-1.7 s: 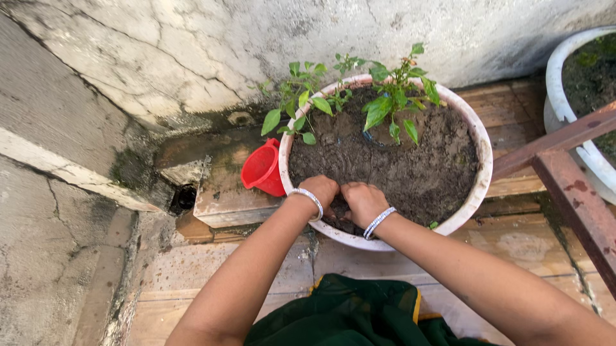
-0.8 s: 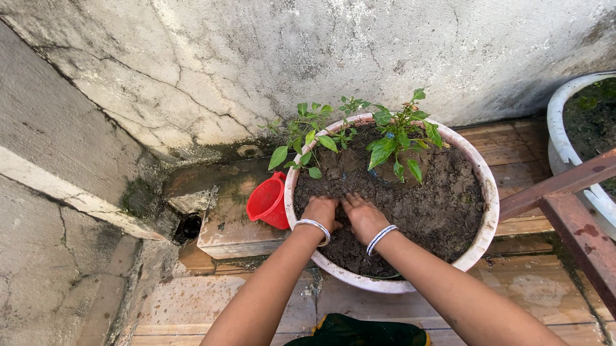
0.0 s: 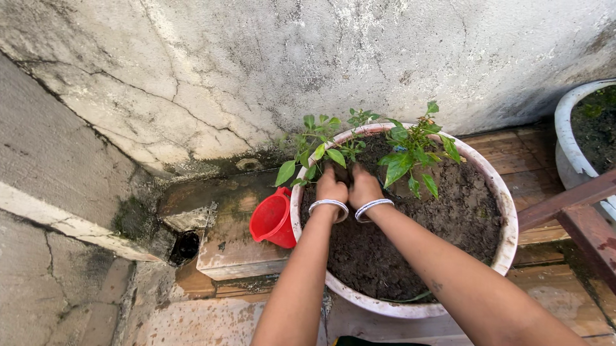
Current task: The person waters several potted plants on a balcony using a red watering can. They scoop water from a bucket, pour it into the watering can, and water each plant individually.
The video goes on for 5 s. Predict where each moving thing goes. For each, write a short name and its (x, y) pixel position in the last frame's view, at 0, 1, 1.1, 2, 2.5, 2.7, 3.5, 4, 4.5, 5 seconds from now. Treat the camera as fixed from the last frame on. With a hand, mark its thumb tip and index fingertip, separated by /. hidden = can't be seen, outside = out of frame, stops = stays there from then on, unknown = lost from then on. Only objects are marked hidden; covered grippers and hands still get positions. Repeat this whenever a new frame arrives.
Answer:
left hand: (338, 183)/(331, 166) (339, 176)/(338, 162) (334, 180)/(337, 176) (341, 192)/(344, 184) (342, 182)/(341, 163) (342, 177)/(342, 163) (333, 198)/(334, 183) (354, 258)/(365, 241) (370, 283)/(362, 274) (358, 265)/(353, 252)
right hand: (355, 186)/(356, 165) (351, 192)/(355, 165) (356, 193)/(354, 166) (360, 208)/(352, 178) (350, 198)/(354, 169) (347, 195)/(353, 165) (361, 218)/(349, 198) (383, 272)/(370, 249) (388, 287)/(389, 281) (379, 264)/(376, 246)

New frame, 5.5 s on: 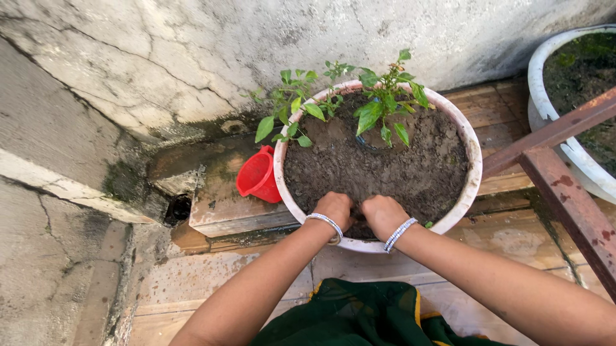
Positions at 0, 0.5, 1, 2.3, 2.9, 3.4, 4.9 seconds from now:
left hand: (352, 221)/(346, 213) (361, 220)/(357, 194) (328, 163)/(322, 155) (303, 158)/(307, 153) (298, 147)/(301, 139) (308, 163)/(304, 151) (317, 216)/(308, 212)
right hand: (370, 214)/(371, 214) (380, 207)/(367, 194) (350, 168)/(343, 158) (330, 150)/(322, 145) (320, 148)/(310, 133) (315, 152)/(304, 128) (337, 229)/(336, 221)

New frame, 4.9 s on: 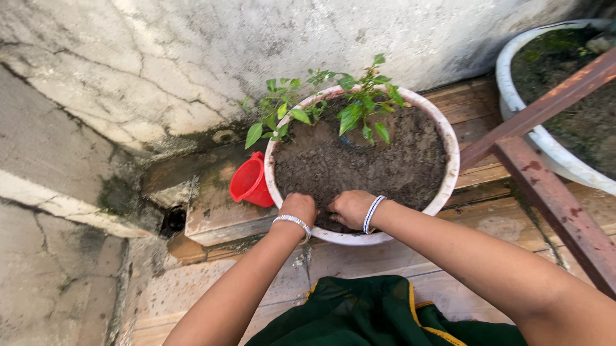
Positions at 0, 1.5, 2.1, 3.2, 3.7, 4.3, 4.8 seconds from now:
left hand: (315, 212)/(306, 209) (377, 137)/(376, 131) (376, 147)/(379, 144) (329, 135)/(340, 118) (335, 133)/(336, 130) (352, 155)/(354, 132) (395, 140)/(398, 125)
right hand: (336, 220)/(334, 213) (391, 144)/(391, 140) (404, 129)/(401, 123) (371, 139)/(356, 116) (372, 137)/(367, 128) (375, 157)/(369, 131) (408, 139)/(408, 114)

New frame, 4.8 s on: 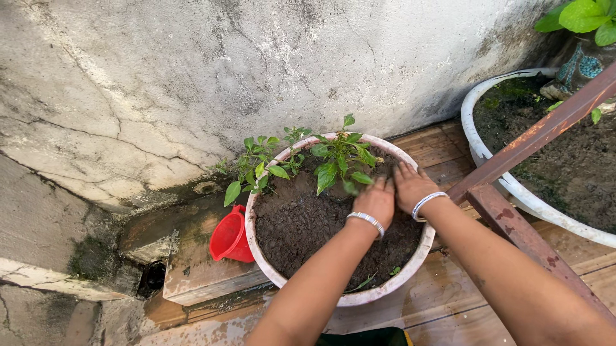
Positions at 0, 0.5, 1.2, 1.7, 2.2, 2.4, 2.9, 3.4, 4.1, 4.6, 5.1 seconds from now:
left hand: (386, 193)/(388, 178) (394, 217)/(398, 204) (385, 254)/(384, 248) (369, 265)/(369, 250) (315, 175)/(311, 173) (311, 164)/(311, 164) (312, 158)/(317, 151) (320, 177)/(321, 173) (342, 218)/(333, 198) (323, 232)/(335, 222) (339, 275)/(333, 270)
right hand: (399, 190)/(397, 165) (414, 220)/(409, 203) (400, 255)/(402, 248) (409, 237)/(402, 232) (357, 175)/(357, 166) (351, 171)/(346, 164) (360, 164)/(358, 157) (369, 185)/(358, 163) (362, 228)/(346, 194) (376, 234)/(356, 224) (353, 284)/(357, 281)

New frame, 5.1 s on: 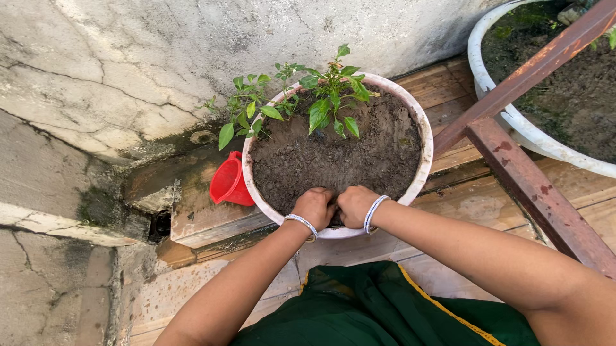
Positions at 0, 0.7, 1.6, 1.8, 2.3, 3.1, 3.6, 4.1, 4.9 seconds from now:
left hand: (335, 206)/(330, 201) (324, 172)/(324, 166) (337, 197)/(329, 184) (333, 181)/(335, 170) (339, 183)/(330, 166) (333, 154)/(340, 129) (342, 176)/(324, 143) (328, 169)/(329, 135) (345, 159)/(337, 165)
right hand: (347, 214)/(352, 212) (352, 175)/(343, 164) (348, 188)/(349, 188) (347, 185)/(344, 172) (350, 178)/(343, 171) (366, 142)/(355, 111) (347, 161)/(346, 128) (364, 161)/(352, 140) (358, 159)/(361, 157)

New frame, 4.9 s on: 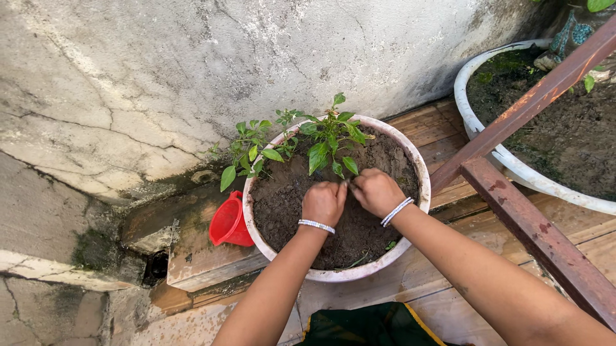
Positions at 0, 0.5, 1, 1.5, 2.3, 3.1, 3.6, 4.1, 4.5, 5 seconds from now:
red plastic mug: (229, 221) (229, 221) (229, 221) (229, 221) (229, 221) (203, 194) (152, 105) hidden hidden hidden
left hand: (343, 190)/(335, 194) (357, 200)/(346, 195) (370, 209)/(366, 187) (338, 196)/(333, 191) (303, 192)/(304, 193) (233, 203)/(227, 200) (208, 164)/(203, 155) (132, 240)/(129, 215) outside unknown
right hand: (356, 190)/(359, 187) (381, 196)/(376, 188) (386, 201)/(381, 181) (359, 195)/(363, 189) (323, 196)/(320, 188) (237, 198)/(232, 192) (229, 152)/(226, 151) (178, 220)/(181, 217) outside unknown

